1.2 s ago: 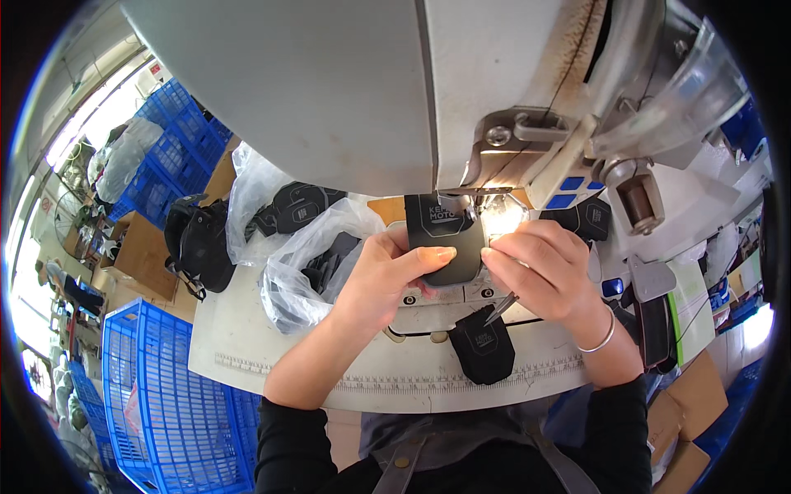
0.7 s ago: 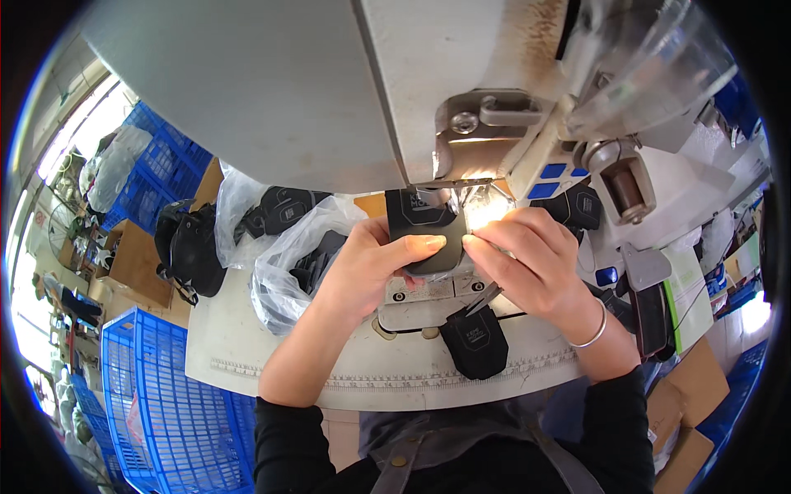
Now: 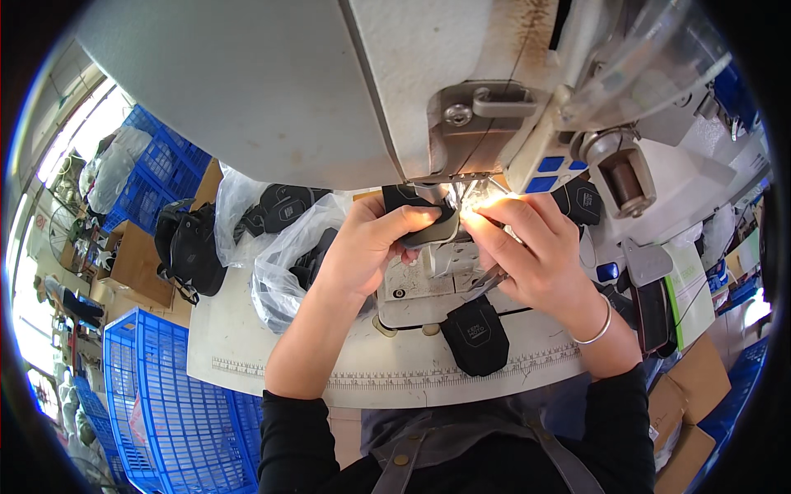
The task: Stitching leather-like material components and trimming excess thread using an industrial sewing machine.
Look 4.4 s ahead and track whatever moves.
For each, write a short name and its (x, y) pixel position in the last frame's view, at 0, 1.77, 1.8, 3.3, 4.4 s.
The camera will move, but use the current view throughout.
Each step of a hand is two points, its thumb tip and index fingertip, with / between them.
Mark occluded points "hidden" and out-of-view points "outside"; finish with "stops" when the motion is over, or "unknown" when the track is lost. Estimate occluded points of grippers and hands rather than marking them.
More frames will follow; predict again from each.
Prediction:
black leather-like piece with logo: (423, 215) (412, 207) (411, 207) (403, 216) (398, 217)
left hand: (426, 206)/(434, 203) (426, 203)/(435, 206) (425, 202)/(435, 206) (432, 222)/(429, 205) (425, 218)/(434, 213)

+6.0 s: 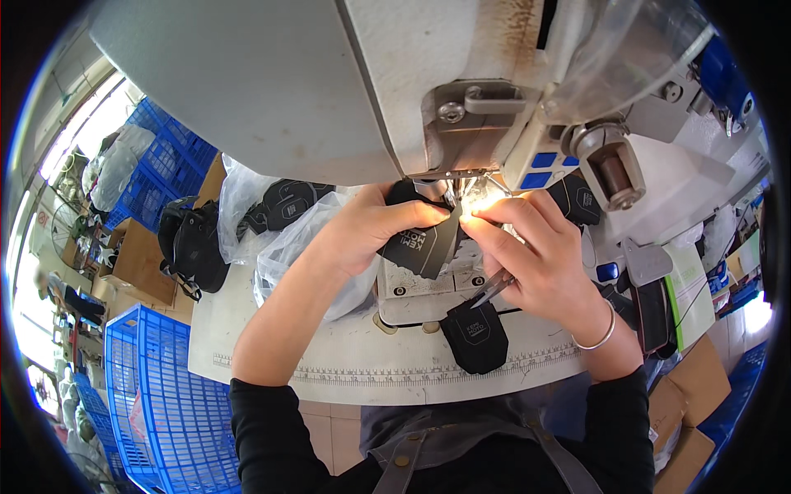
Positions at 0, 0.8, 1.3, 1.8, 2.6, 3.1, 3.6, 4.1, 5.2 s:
metal thread snips: (492, 290) (489, 289) (488, 289) (486, 288) (483, 287) (492, 288) (509, 281) (497, 288) (496, 290)
left hand: (438, 214)/(443, 202) (438, 215)/(441, 193) (437, 221)/(442, 194) (434, 216)/(444, 191) (439, 218)/(446, 206) (442, 222)/(446, 203) (439, 224)/(444, 202) (443, 232)/(443, 204) (446, 227)/(446, 205)

